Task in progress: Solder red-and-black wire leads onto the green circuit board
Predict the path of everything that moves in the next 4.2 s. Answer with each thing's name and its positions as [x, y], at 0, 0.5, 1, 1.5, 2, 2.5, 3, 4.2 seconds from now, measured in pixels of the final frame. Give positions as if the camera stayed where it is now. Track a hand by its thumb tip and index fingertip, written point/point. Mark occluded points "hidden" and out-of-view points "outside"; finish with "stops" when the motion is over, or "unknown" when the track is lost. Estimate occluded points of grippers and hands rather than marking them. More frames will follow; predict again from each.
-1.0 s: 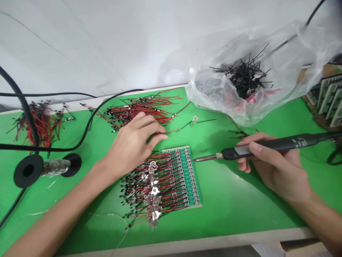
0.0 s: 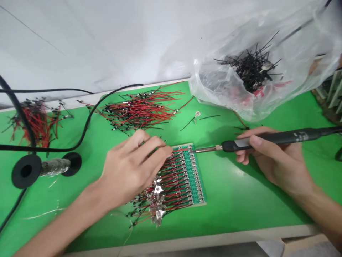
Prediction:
left hand: [166, 156]/[171, 150] [165, 158]/[172, 155] [167, 161]/[174, 156] [168, 164]/[175, 155] [168, 162]/[173, 156] [170, 163]/[174, 157] stops

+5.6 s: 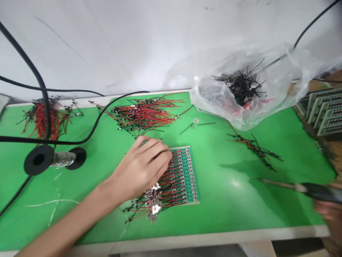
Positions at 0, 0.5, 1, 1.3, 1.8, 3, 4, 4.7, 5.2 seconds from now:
black soldering iron: hidden [251, 163] [256, 158] [253, 152] [249, 149] [248, 164] [251, 162] stops
red-and-black wire lead: hidden [159, 120] [152, 106] [152, 113] [165, 120] [245, 133] [245, 134] [245, 134] [235, 132]
left hand: [168, 160]/[172, 158] [158, 122]/[158, 121] [157, 111]/[152, 108] [160, 119]/[152, 116] [173, 122]/[166, 118] [262, 141]/[249, 136] [263, 140]/[251, 137] [262, 140]/[252, 137] [264, 146]/[244, 137]

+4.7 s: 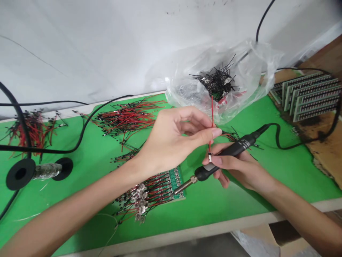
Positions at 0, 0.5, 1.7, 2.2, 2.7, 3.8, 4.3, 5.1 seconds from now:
black soldering iron: [223, 156] [223, 156] hidden hidden [230, 158] [225, 153] [228, 154] [232, 154]
green circuit board with wires: [168, 178] [168, 178] [168, 178] [168, 178] [168, 178] [157, 172] [158, 171] [162, 177]
red-and-black wire lead: [213, 130] [204, 129] hidden [7, 139] hidden hidden hidden hidden

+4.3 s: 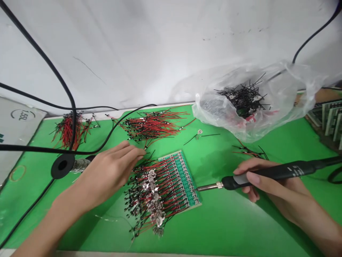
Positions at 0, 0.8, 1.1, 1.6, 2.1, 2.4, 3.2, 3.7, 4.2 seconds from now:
black soldering iron: [261, 176] [268, 177] stops
green circuit board with wires: [180, 181] [185, 187] stops
red-and-black wire lead: hidden [151, 142] [150, 144] [165, 152] [169, 144] [169, 143] [166, 145] [165, 148] [168, 149]
left hand: [140, 160]/[146, 156] [151, 145]/[148, 142] [147, 147]/[147, 143] [163, 157]/[163, 149] [169, 146]/[168, 139] [167, 146]/[167, 138] [163, 149]/[164, 136] [162, 153]/[166, 146] [165, 153]/[171, 148]
right hand: [246, 174]/[237, 173] [249, 176]/[240, 177] [249, 175]/[239, 176] [249, 174]/[241, 176] [252, 176]/[242, 177] stops

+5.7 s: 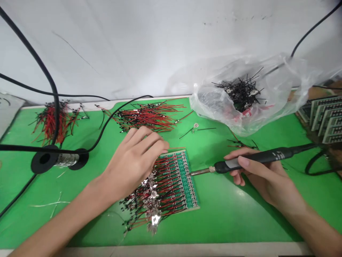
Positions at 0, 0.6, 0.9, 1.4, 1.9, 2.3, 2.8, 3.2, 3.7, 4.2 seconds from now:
black soldering iron: [248, 161] [240, 151] [238, 152] [237, 152] [237, 152] [237, 152] [236, 152] [238, 153] [238, 152] [242, 153]
red-and-black wire lead: [168, 152] [169, 162] stops
left hand: [161, 152]/[166, 151] [161, 171]/[166, 163] [161, 173]/[167, 166] [160, 176]/[167, 167] [158, 177]/[167, 168] [159, 176]/[168, 168] [160, 176]/[167, 168] stops
right hand: [236, 158]/[228, 158] [231, 149]/[223, 148] [232, 151]/[223, 149] [233, 151]/[223, 149] [233, 151]/[222, 149] [232, 150]/[223, 149] [233, 151]/[223, 149] [235, 151]/[224, 149] [233, 151]/[223, 149] [236, 150]/[227, 150]

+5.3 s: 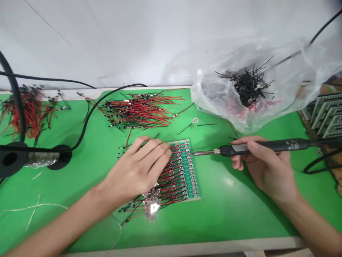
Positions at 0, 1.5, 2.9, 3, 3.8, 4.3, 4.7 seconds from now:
black soldering iron: [256, 148] [246, 144] [252, 145] [252, 145] [257, 145] [262, 148] [267, 152]
left hand: [166, 160]/[170, 153] [161, 165]/[167, 156] [162, 164]/[169, 155] [162, 164]/[169, 155] [162, 163]/[168, 154] [161, 160]/[168, 152] [157, 154]/[163, 146]
right hand: [245, 143]/[235, 143] [238, 139]/[229, 141] [243, 139]/[233, 141] [243, 139]/[234, 141] [250, 140]/[238, 142] [252, 143]/[239, 145] [255, 144]/[242, 148]

